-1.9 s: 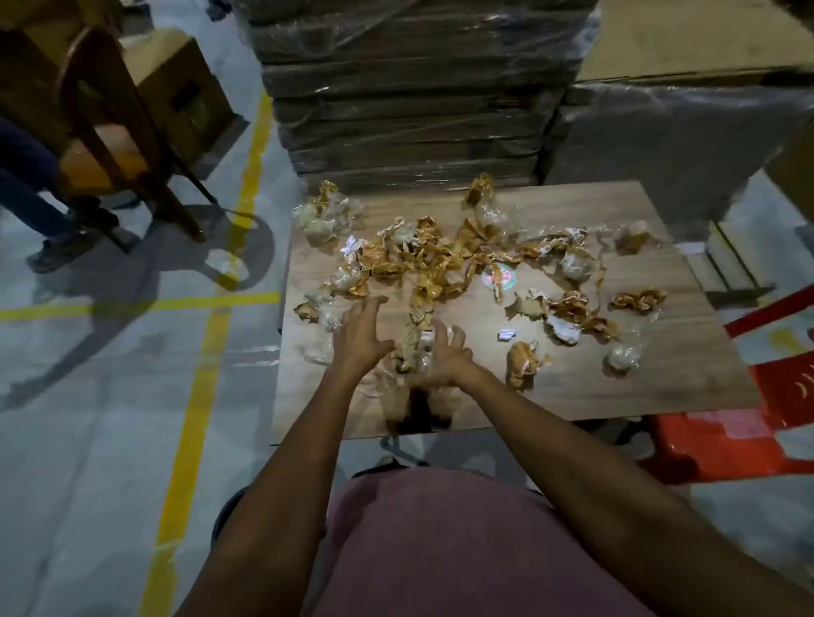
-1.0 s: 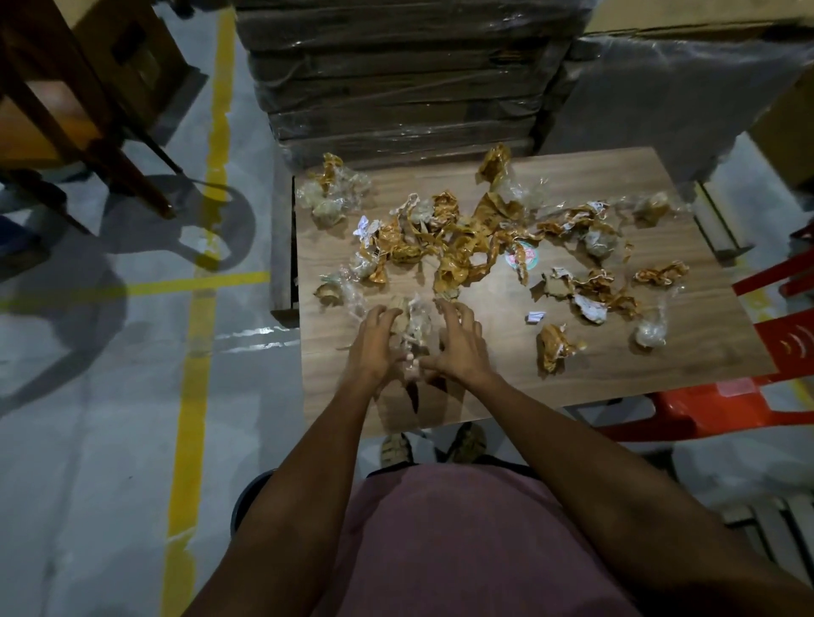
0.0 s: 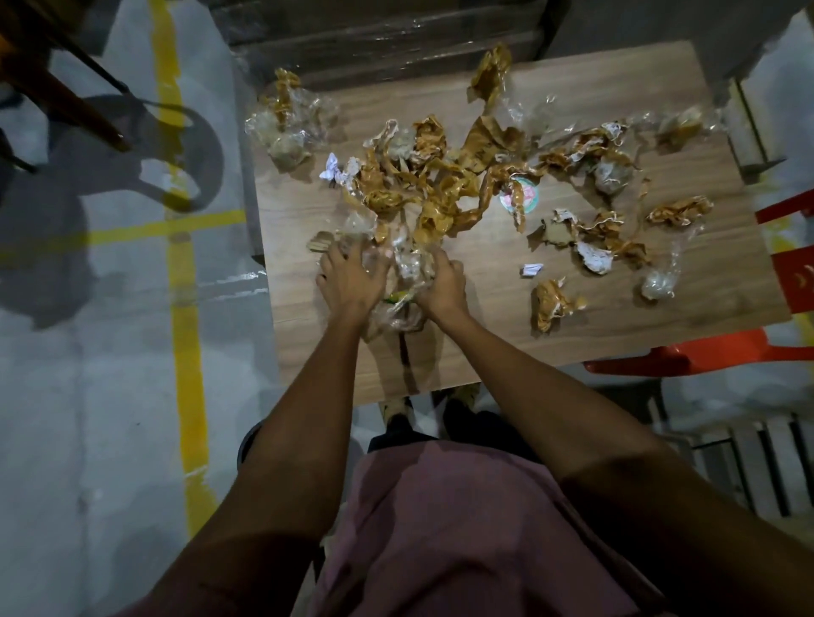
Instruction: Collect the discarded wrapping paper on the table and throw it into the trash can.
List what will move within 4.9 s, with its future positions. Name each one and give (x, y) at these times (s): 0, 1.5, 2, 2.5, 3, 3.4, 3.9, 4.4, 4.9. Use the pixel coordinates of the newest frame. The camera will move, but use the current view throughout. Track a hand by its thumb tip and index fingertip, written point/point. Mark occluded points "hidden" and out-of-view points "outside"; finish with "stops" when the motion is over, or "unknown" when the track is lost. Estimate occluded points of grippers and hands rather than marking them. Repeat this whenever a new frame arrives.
crumpled clear plastic wrapper: (399, 280) (433, 293) (445, 280) (424, 307) (377, 357) (295, 442) (284, 464) stops
left hand: (386, 253)/(361, 241) (438, 318)/(436, 288) (445, 320)/(455, 262) (458, 350)/(441, 301) (389, 389)/(397, 404) (221, 494)/(260, 478) (181, 530)/(236, 508) (195, 529)/(235, 517) (257, 464)/(277, 462)
right hand: (413, 291)/(428, 248) (452, 270)/(457, 255) (457, 282)/(440, 260) (441, 298)/(411, 312) (400, 377)/(366, 401) (269, 496)/(251, 516) (229, 512)/(236, 497) (251, 486)/(263, 479) (300, 467)/(296, 473)

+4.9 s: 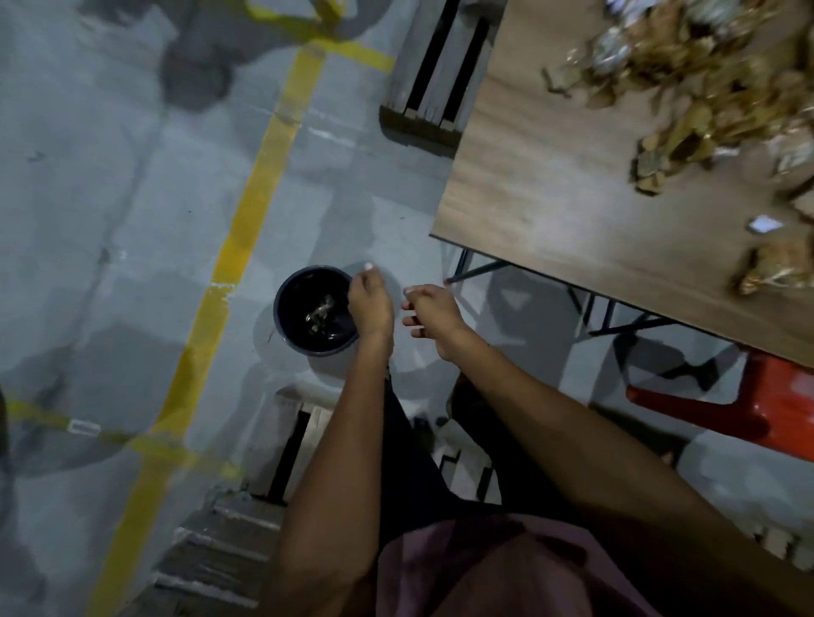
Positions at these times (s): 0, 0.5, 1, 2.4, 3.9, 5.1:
clear plastic wad with brown tape: outside outside outside outside (659, 119) (289, 286)
left hand: (368, 267)/(384, 279) (610, 204)/(602, 207) (700, 137)/(665, 110) outside (633, 99)/(605, 104) (254, 291)/(237, 291)
right hand: (409, 295)/(401, 299) (636, 235)/(630, 241) (748, 148)/(812, 126) outside (715, 85)/(720, 49) (288, 280)/(318, 251)

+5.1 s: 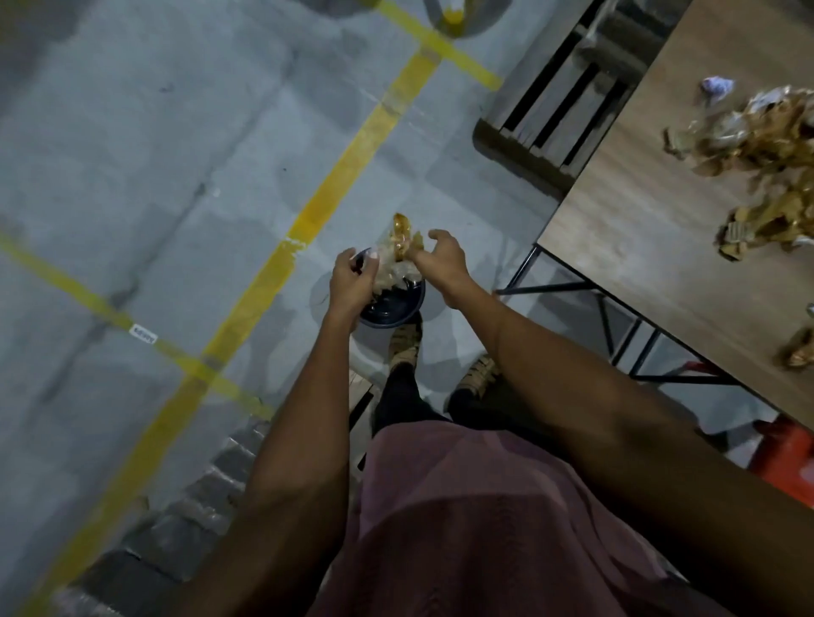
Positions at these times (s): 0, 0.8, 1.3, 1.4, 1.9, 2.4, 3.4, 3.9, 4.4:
bunch of crumpled brown and white paper: (763, 134) (763, 134) (763, 134) (763, 134) (763, 134) (753, 122) (719, 122) (721, 144) (722, 151)
left hand: (376, 253)/(355, 250) (535, 223)/(531, 212) (799, 236)/(792, 223) outside/(805, 217) (778, 152)/(734, 116) (781, 80)/(736, 59) (757, 106)/(724, 107) (767, 88)/(743, 74) (792, 91)/(768, 91)
right hand: (406, 251)/(428, 235) (562, 245)/(563, 230) outside outside outside outside (770, 116)/(759, 117) (796, 119)/(807, 103) (761, 136)/(772, 127)

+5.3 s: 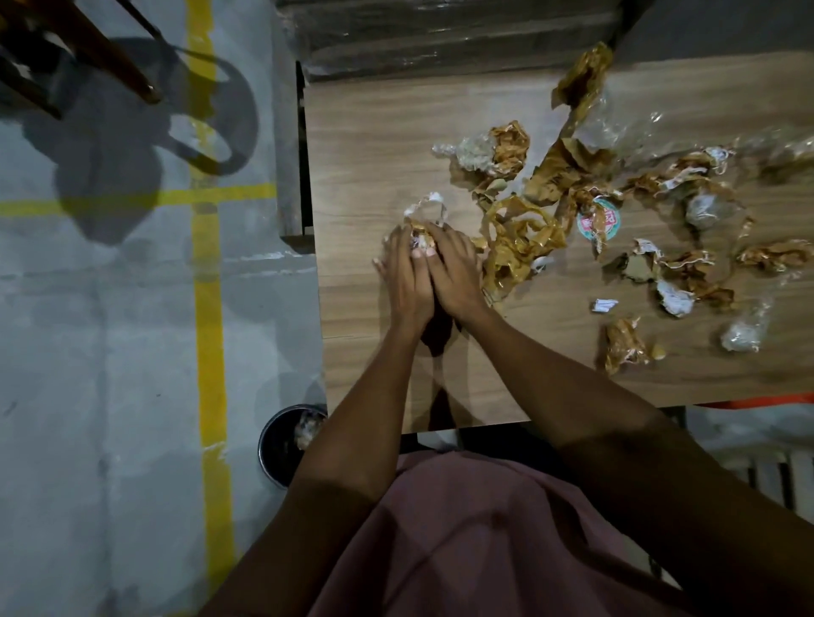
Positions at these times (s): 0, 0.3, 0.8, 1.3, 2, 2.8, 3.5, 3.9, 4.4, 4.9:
bunch of crumpled brown and white paper: (424, 235) (426, 238) (438, 224) (513, 292) (378, 380) (306, 453) (308, 441) stops
left hand: (416, 249)/(408, 232) (418, 241)/(414, 225) (435, 247)/(430, 232) (563, 353)/(564, 379) (380, 498)/(397, 507) (178, 553)/(236, 522) (211, 521)/(254, 500) (288, 494)/(305, 497) (488, 391)/(490, 386) (488, 236)/(479, 231)
right hand: (429, 246)/(428, 229) (427, 246)/(422, 240) (438, 251)/(428, 244) (564, 358)/(560, 361) (387, 504)/(380, 494) (230, 510)/(245, 508) (264, 496)/(268, 490) (361, 485)/(357, 476) (567, 381)/(568, 367) (551, 245)/(564, 231)

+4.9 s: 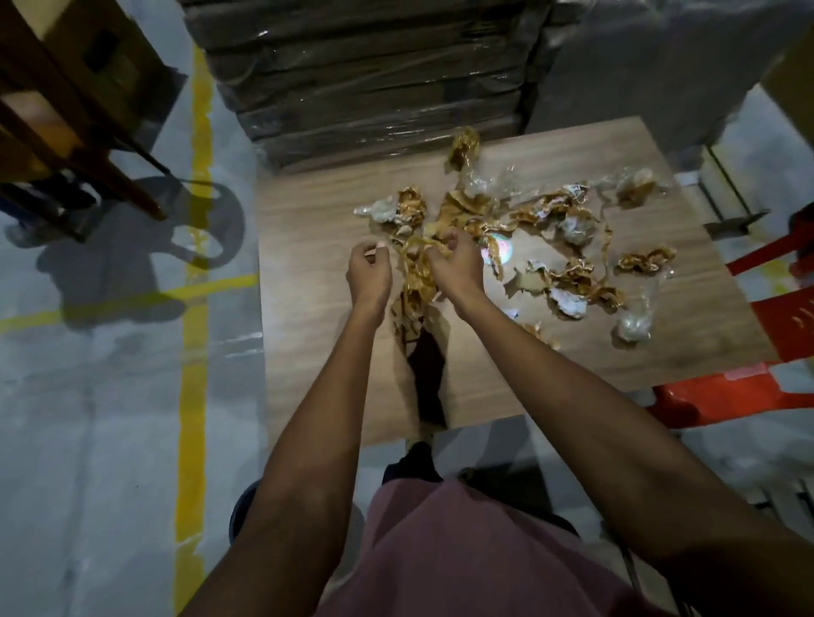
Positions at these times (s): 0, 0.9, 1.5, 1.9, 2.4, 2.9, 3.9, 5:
large bunch of brown wrapping paper and tape: (429, 254) (440, 252) (430, 280) (425, 309) (437, 307) (433, 306) (408, 269) (360, 229)
left hand: (381, 246)/(378, 245) (428, 208)/(419, 205) (418, 261)/(410, 258) (431, 333)/(400, 280) (444, 350)/(406, 292) (426, 329)/(410, 266) (429, 272)/(416, 254) (417, 230)/(391, 229)
right hand: (426, 244)/(440, 236) (409, 251)/(449, 228) (422, 307)/(437, 257) (430, 336)/(455, 277) (453, 304)/(453, 284) (433, 318)/(434, 296) (437, 269)/(423, 254) (451, 282)/(458, 280)

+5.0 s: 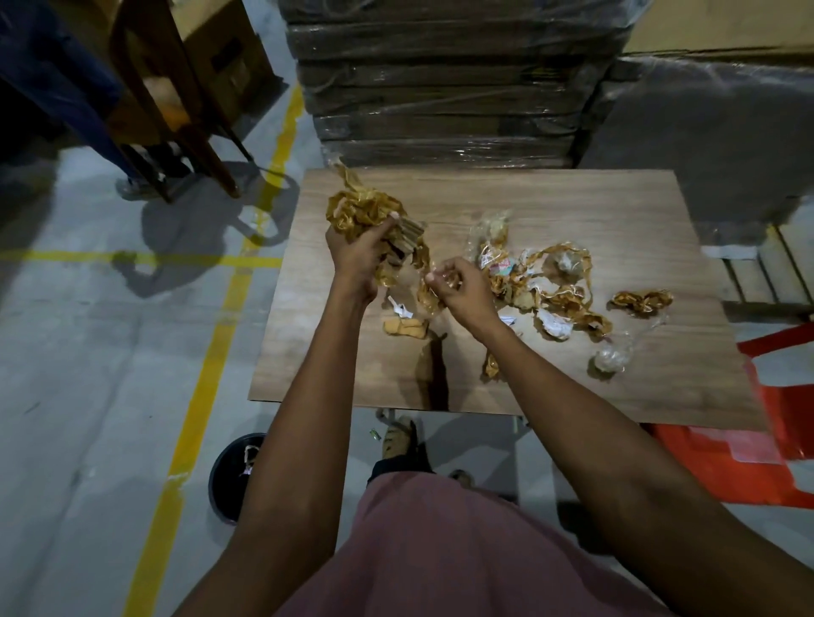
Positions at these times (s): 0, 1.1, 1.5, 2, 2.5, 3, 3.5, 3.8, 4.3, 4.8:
large bunch of brown wrapping paper and tape: (373, 224) (330, 245) (353, 241) (336, 277) (279, 326) (154, 421) (125, 484) (155, 485) (210, 472) (219, 473)
left hand: (399, 220)/(378, 215) (341, 256)/(333, 243) (368, 264)/(361, 211) (358, 288)/(349, 272) (300, 333)/(289, 316) (170, 426)/(162, 416) (129, 480)/(125, 487) (143, 476)/(155, 490) (206, 466)/(203, 513) (231, 479)/(233, 489)
right hand: (429, 277)/(437, 277) (370, 179)/(376, 176) (364, 200)/(371, 210) (341, 232)/(338, 258) (280, 291)/(293, 309) (135, 389)/(191, 388) (126, 447)/(171, 455) (166, 445)/(191, 457) (226, 455)/(231, 458) (219, 465)/(225, 467)

